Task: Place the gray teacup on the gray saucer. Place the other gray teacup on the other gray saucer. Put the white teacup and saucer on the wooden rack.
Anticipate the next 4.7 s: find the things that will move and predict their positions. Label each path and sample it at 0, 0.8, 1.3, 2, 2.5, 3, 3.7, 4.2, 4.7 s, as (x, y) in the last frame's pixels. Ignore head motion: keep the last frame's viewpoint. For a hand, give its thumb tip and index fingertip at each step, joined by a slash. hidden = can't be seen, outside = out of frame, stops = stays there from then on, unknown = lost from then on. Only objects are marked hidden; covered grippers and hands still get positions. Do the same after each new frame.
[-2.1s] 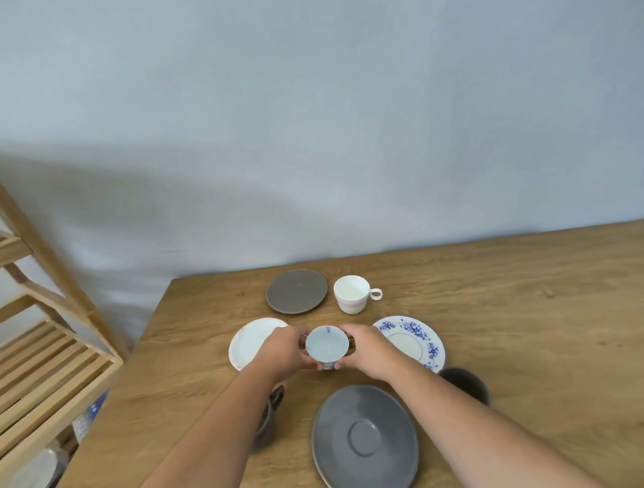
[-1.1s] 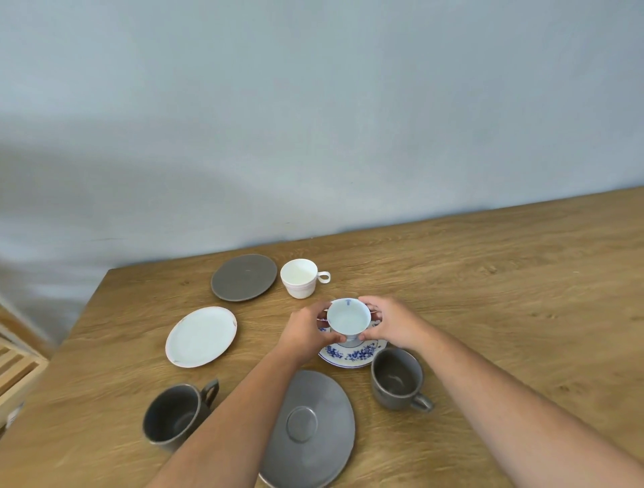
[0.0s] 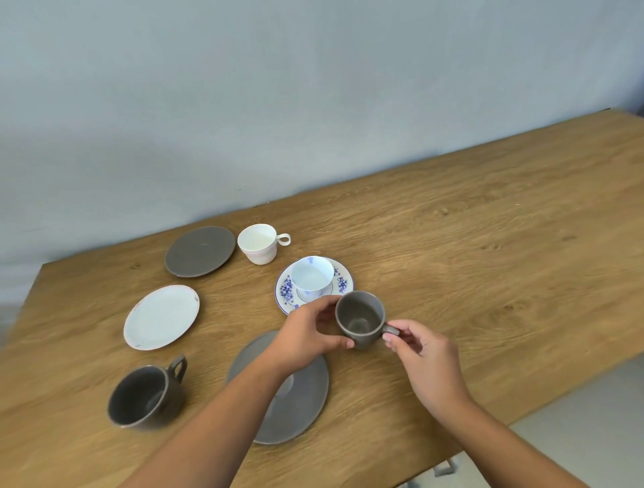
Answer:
gray teacup: (360, 318) (269, 368) (275, 366) (289, 364) stops
dark gray teacup: (145, 397) (145, 397) (145, 397) (140, 402) (138, 313) (180, 230) (190, 236) stops
left hand: (355, 349)/(348, 304) (269, 406)/(249, 354) (273, 404)/(246, 342) (166, 426)/(120, 381) (153, 337)/(122, 295) (183, 248)/(173, 221) (190, 251)/(168, 216) (241, 258)/(222, 225) (260, 261)/(250, 233)
right hand: (386, 340)/(383, 328) (301, 363)/(287, 356) (308, 362)/(296, 336) (180, 372)/(162, 364) (177, 295)/(168, 291) (206, 226)/(203, 224) (213, 232)/(212, 222) (276, 238)/(270, 217) (282, 241)/(280, 242)

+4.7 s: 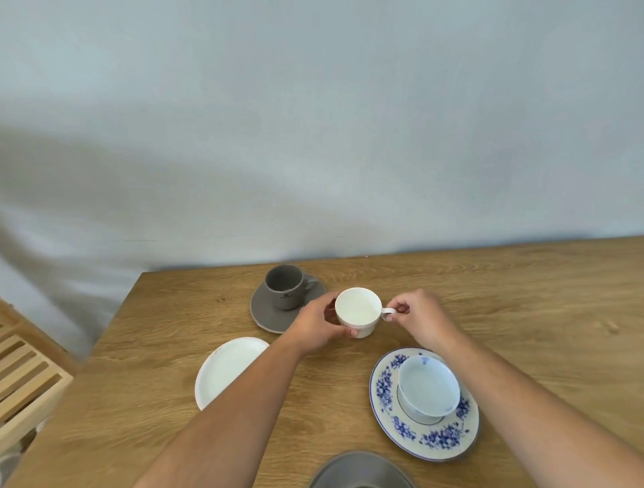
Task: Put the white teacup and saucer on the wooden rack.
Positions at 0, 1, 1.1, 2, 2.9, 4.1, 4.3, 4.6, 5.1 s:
white teacup: (358, 311) (233, 362) (230, 362) (236, 360) (127, 391) outside outside outside outside
white saucer: (229, 371) (229, 371) (229, 371) (229, 371) (134, 419) outside outside outside outside
left hand: (358, 339)/(349, 297) (231, 400)/(227, 345) (229, 401)/(225, 345) (202, 384)/(205, 375) (76, 442)/(88, 424) outside outside outside outside
right hand: (386, 318)/(383, 319) (263, 366)/(262, 366) (261, 367)/(260, 365) (278, 369)/(279, 362) (180, 386)/(178, 380) outside outside outside outside

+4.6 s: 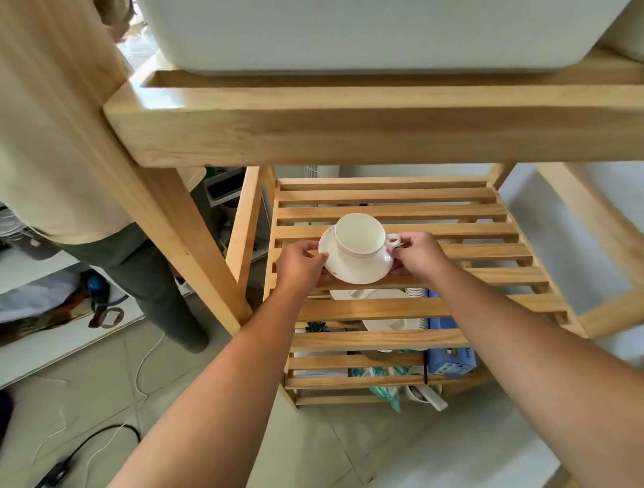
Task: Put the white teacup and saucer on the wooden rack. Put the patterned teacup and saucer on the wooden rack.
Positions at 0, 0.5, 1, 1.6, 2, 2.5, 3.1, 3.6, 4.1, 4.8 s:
white teacup: (359, 237) (358, 239) (350, 217) (343, 195) stops
white saucer: (356, 255) (356, 256) (348, 233) (342, 210) stops
left hand: (325, 252)/(320, 242) (349, 280)/(320, 243) (341, 254)/(312, 224) (336, 230)/(308, 205) (338, 234)/(312, 209) (577, 392)/(567, 331) unknown
right hand: (386, 250)/(382, 244) (380, 274)/(394, 243) (366, 252)/(381, 224) (360, 227)/(373, 202) (375, 229)/(383, 205) outside unknown

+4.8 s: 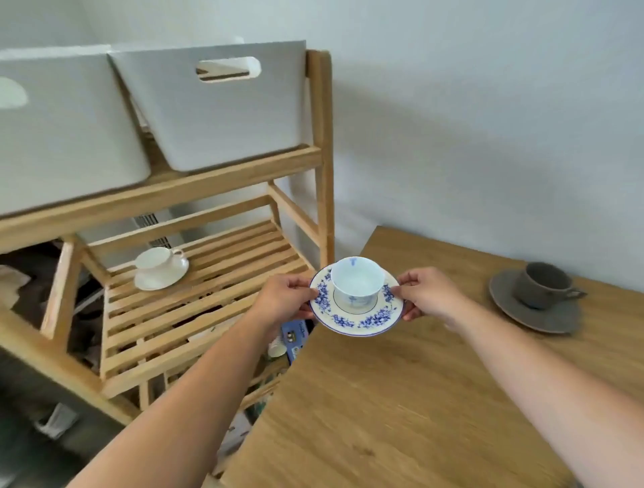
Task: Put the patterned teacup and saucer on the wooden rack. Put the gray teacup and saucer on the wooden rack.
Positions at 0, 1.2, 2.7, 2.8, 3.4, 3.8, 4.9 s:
pale blue patterned teacup: (357, 282) (236, 259) (228, 238) stops
blue floral saucer: (356, 300) (237, 269) (230, 246) stops
left hand: (316, 294)/(321, 293) (211, 272)/(212, 272) (218, 259)/(204, 247) (218, 259)/(204, 248) (223, 256)/(215, 245) (348, 293)/(350, 270) outside/(575, 486)
right hand: (393, 290)/(391, 289) (257, 255)/(256, 251) (243, 252)/(256, 237) (243, 251)/(256, 236) (257, 248)/(263, 238) (393, 290)/(398, 269) outside

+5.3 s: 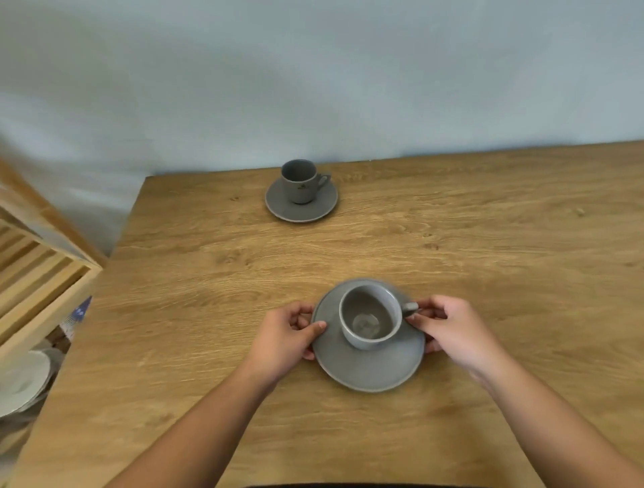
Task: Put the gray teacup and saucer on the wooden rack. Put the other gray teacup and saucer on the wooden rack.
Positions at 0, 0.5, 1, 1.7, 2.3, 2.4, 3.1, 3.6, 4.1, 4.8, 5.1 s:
gray teacup: (369, 315) (165, 283) outside outside outside outside outside stops
gray saucer: (368, 336) (177, 307) outside outside outside outside outside stops
dark gray teacup: (300, 181) (300, 181) (300, 181) (300, 181) (300, 181) (300, 181) (300, 181) (300, 181) (300, 181) (298, 183) (285, 182)
left hand: (323, 323)/(325, 310) (132, 309)/(133, 299) outside outside outside outside outside (122, 279)/(116, 265) (271, 211)/(259, 208) (270, 207)/(268, 204) (257, 209)/(253, 204)
right hand: (408, 315)/(404, 309) (225, 270)/(218, 266) outside outside outside outside outside (199, 233)/(186, 235) (342, 211)/(340, 213) (326, 199)/(330, 195) (316, 197)/(319, 193)

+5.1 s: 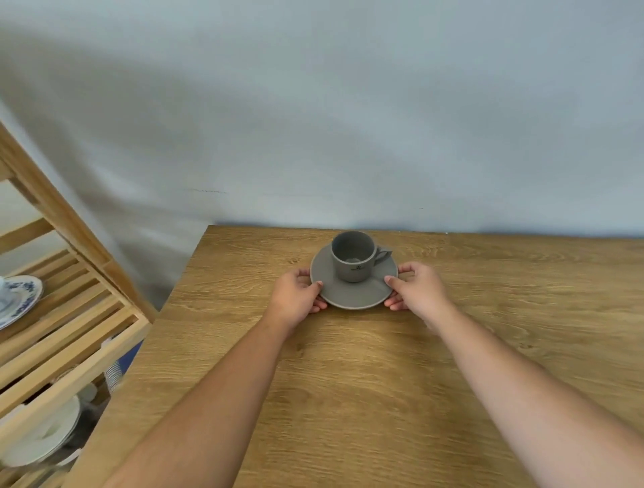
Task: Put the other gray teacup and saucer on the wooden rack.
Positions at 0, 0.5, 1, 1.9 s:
dark gray teacup: (354, 256) (209, 289) (1, 378) (17, 342)
dark gray saucer: (354, 276) (213, 315) (8, 408) (22, 361)
left hand: (319, 282)/(314, 274) (164, 336)/(161, 323) outside outside
right hand: (387, 278)/(391, 272) (253, 308)/(261, 296) (66, 384)/(78, 374) (61, 343)/(73, 334)

